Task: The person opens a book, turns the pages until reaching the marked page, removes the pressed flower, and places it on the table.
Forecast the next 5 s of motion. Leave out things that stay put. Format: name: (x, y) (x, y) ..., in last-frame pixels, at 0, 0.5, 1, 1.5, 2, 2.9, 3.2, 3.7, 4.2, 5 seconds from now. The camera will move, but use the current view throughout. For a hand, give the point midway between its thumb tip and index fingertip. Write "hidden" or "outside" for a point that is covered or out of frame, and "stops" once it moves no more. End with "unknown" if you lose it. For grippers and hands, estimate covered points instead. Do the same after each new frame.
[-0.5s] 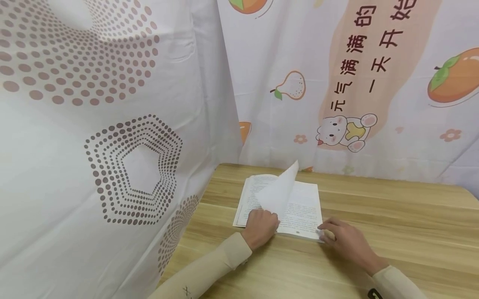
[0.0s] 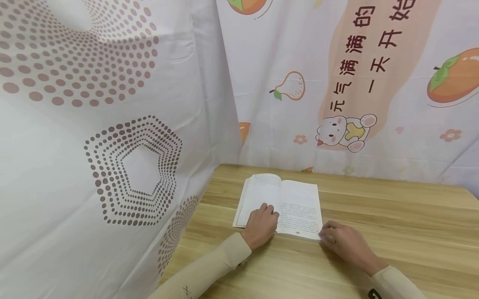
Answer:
left hand: (272, 222) (279, 224) (288, 233) (280, 226) (276, 224) (278, 224) (285, 228) (286, 233) (275, 227) (273, 223)
right hand: (322, 242) (322, 239) (322, 237) (323, 225) (322, 238) (323, 239) (323, 239) (322, 234) (323, 227) (322, 240)

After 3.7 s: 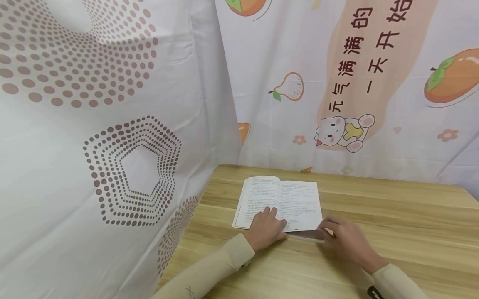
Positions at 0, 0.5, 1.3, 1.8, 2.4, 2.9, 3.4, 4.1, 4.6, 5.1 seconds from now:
left hand: (285, 233) (274, 227) (272, 224) (281, 225) (286, 232) (275, 225) (274, 222) (275, 223) (284, 233) (283, 232)

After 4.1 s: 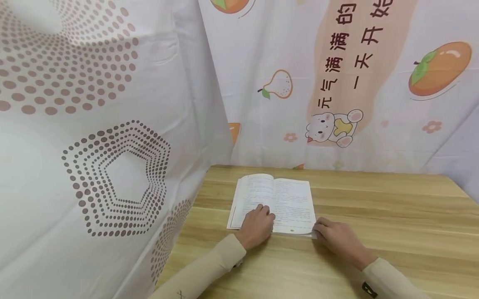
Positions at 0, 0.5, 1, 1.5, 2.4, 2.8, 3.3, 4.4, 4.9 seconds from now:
left hand: (269, 223) (279, 232) (278, 231) (271, 218) (270, 222) (270, 224) (278, 226) (268, 224) (266, 219)

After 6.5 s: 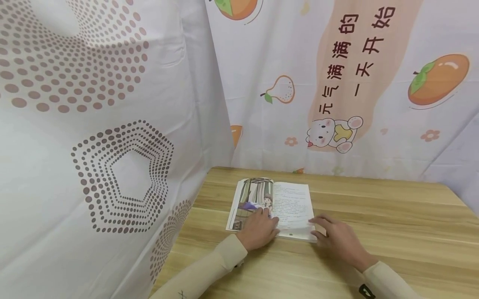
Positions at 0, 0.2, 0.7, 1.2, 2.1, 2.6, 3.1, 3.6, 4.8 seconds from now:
left hand: (276, 229) (273, 221) (269, 217) (272, 225) (280, 234) (278, 233) (269, 223) (271, 223) (279, 234)
right hand: (312, 230) (313, 225) (311, 236) (314, 243) (315, 240) (315, 233) (314, 237) stops

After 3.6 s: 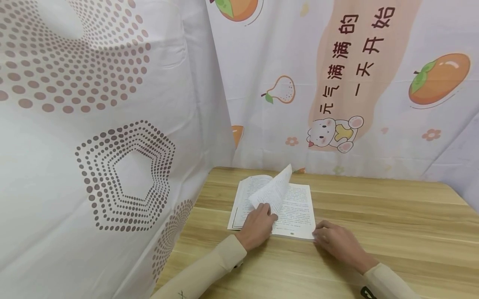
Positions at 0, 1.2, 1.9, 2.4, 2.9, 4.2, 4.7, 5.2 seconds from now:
left hand: (271, 223) (280, 233) (267, 227) (266, 224) (270, 227) (274, 228) (270, 219) (272, 224)
right hand: (315, 241) (315, 237) (313, 235) (312, 240) (313, 236) (314, 224) (313, 236) (314, 242)

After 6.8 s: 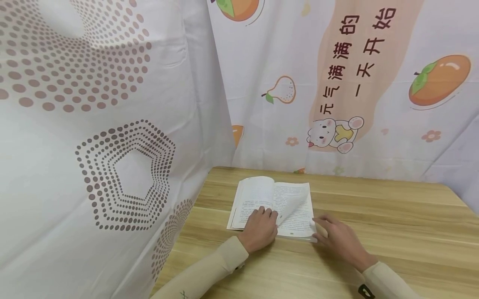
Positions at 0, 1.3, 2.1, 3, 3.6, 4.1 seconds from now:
left hand: (272, 224) (270, 231) (276, 235) (275, 219) (274, 215) (272, 229)
right hand: (314, 230) (314, 240) (314, 238) (314, 230) (313, 241) (313, 238)

